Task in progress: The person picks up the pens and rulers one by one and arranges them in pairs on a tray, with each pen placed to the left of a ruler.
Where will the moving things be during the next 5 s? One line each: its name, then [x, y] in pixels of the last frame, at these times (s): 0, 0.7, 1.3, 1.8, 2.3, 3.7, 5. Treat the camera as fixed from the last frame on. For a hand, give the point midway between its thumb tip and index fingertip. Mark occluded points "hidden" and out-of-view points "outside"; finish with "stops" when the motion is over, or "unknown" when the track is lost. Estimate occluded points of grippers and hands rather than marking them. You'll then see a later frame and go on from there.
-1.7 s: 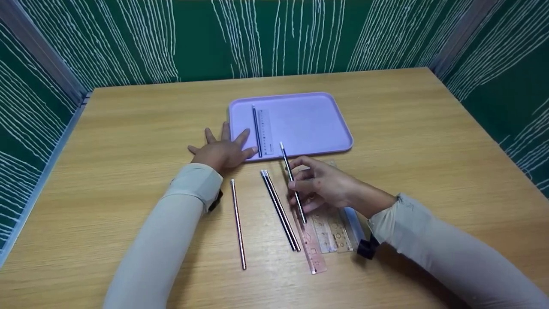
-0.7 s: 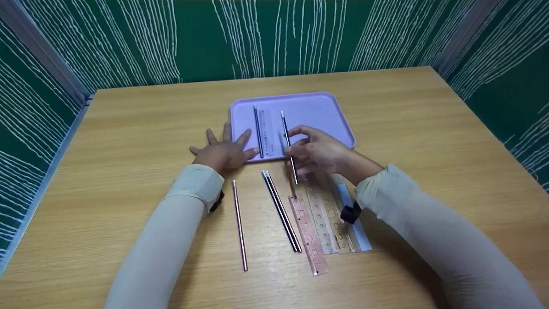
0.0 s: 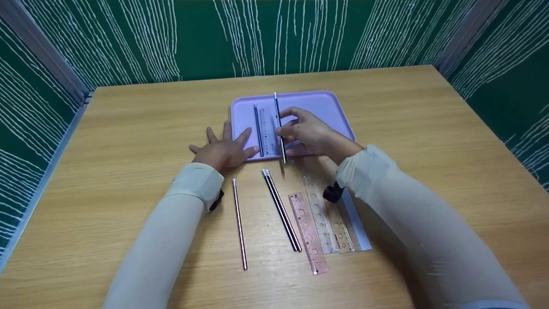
right hand: [288, 122] [285, 114] [284, 116] [285, 121] [286, 125] [307, 130] [344, 156]

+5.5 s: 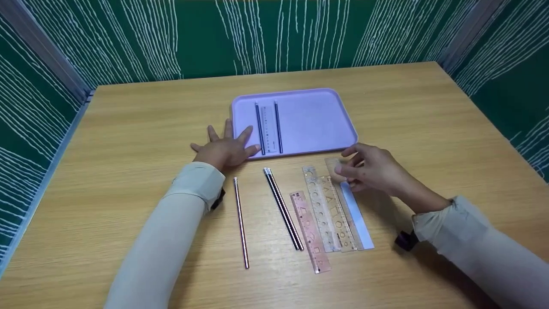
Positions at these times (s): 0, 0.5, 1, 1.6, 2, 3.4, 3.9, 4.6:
clear ruler with blue strip: [349, 203] [349, 203] [351, 202] [354, 202] [356, 198] [338, 176] [332, 157] [314, 139]
right hand: [349, 162] [351, 171] [352, 180] [353, 182] [353, 180] [344, 156] [338, 139] [324, 121]

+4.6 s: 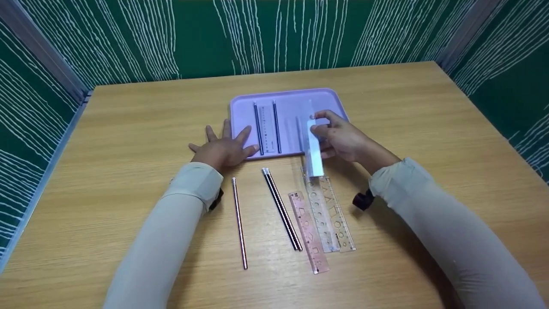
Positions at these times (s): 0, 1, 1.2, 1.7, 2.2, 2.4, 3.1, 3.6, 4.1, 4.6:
clear ruler with blue strip: [311, 140] [294, 117] [291, 117] [288, 120] stops
right hand: [322, 121] [305, 100] [303, 98] [298, 104] [298, 107] [298, 108] [298, 112] [300, 112] [304, 114] [298, 127]

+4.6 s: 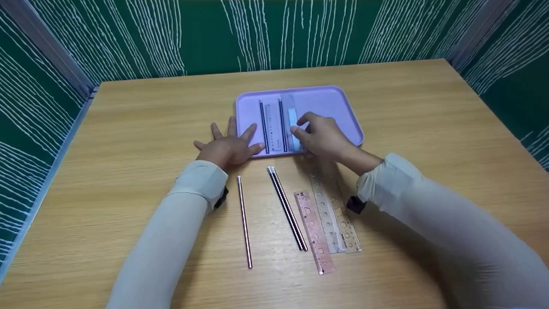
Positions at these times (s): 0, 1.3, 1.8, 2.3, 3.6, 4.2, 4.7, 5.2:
red striped pencil: [244, 221] [244, 221] [244, 221] [255, 218] [264, 209] [277, 184] [295, 151] [308, 126]
right hand: [305, 126] [266, 179] [259, 210] [267, 214] [273, 205] [286, 179] [305, 146] [318, 121]

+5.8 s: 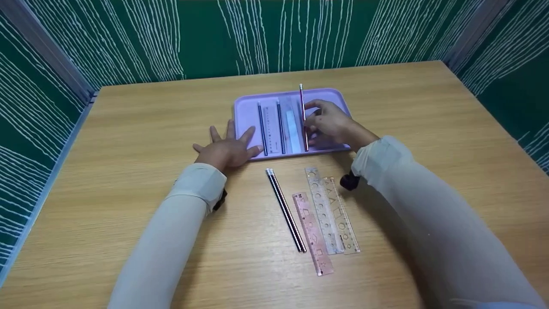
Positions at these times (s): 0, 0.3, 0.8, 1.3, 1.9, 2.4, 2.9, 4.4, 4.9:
right hand: [314, 114] [312, 116] [310, 121] [311, 122] [314, 119] [328, 136] [335, 162] [340, 208] [340, 207]

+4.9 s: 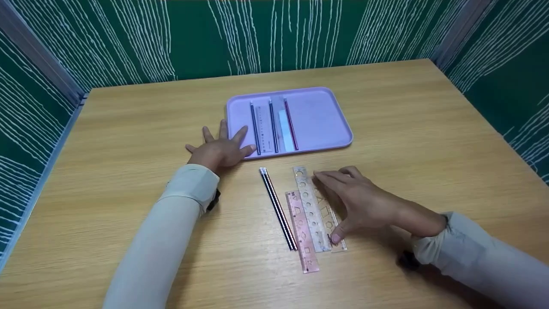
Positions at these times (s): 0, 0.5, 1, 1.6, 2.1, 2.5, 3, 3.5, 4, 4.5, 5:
short clear stencil ruler: [329, 214] [329, 213] [329, 212] [328, 212] [328, 211] [328, 212] [325, 202] [321, 192] [324, 183] [325, 173] [320, 150]
right hand: [333, 203] [331, 202] [332, 202] [329, 202] [328, 200] [326, 196] [328, 184] [331, 175] [330, 174] [332, 162] [329, 141]

